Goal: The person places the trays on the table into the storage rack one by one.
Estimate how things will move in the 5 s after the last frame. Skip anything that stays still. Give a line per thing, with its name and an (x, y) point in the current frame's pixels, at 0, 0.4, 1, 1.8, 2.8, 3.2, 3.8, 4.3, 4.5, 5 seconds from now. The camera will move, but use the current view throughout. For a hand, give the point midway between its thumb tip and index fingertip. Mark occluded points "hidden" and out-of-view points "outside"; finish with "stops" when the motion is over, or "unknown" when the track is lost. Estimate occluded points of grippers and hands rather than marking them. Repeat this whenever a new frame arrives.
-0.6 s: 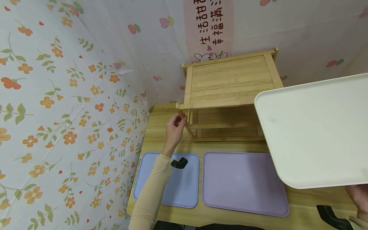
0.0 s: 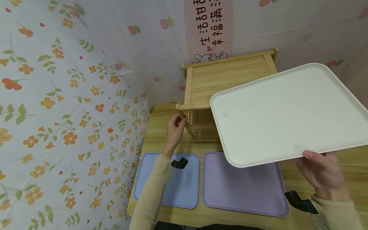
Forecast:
white tray: hidden (271, 110) (245, 104) (237, 93) (234, 85) (234, 83) (235, 78) stops

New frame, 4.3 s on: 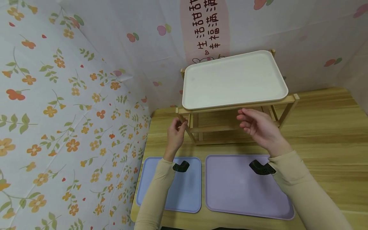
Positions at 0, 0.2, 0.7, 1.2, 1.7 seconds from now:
right hand: (244, 113) (255, 120) (282, 154) (282, 172) (284, 179)

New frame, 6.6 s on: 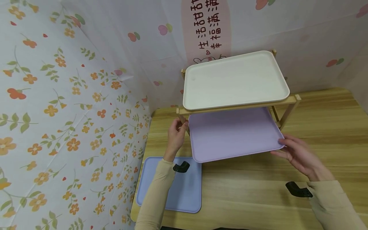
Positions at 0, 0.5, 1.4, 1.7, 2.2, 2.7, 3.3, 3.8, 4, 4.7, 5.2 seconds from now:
purple tray: (234, 132) (234, 131) (237, 121) stops
right hand: (279, 138) (281, 141) (280, 131) (277, 130) (269, 129) (268, 126) (267, 125) (260, 132) (248, 142) (217, 175) (205, 191)

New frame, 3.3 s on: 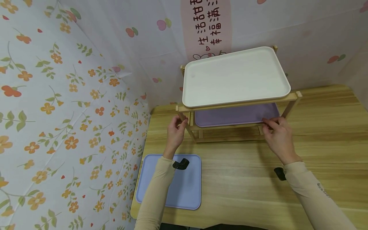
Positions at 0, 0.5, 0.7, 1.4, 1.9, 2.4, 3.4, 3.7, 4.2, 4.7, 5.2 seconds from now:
blue tray: (171, 181) (171, 181) (171, 181) (171, 181) (171, 181) (171, 181) (192, 180) (198, 180) (204, 180) (207, 176) (208, 175)
right hand: (267, 122) (260, 129) (249, 139) (217, 173) (205, 188) (205, 185) (226, 184) (233, 183) (238, 182) (237, 178) (239, 177)

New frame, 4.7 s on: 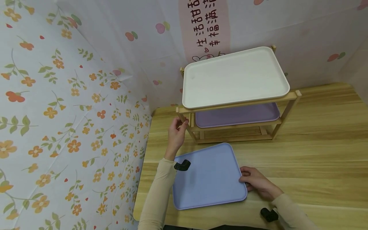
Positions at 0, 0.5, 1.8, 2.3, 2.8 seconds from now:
blue tray: (208, 177) (209, 175) (214, 176) (218, 173) (224, 170)
right hand: (239, 178) (240, 177) (249, 176) (254, 173) (265, 170)

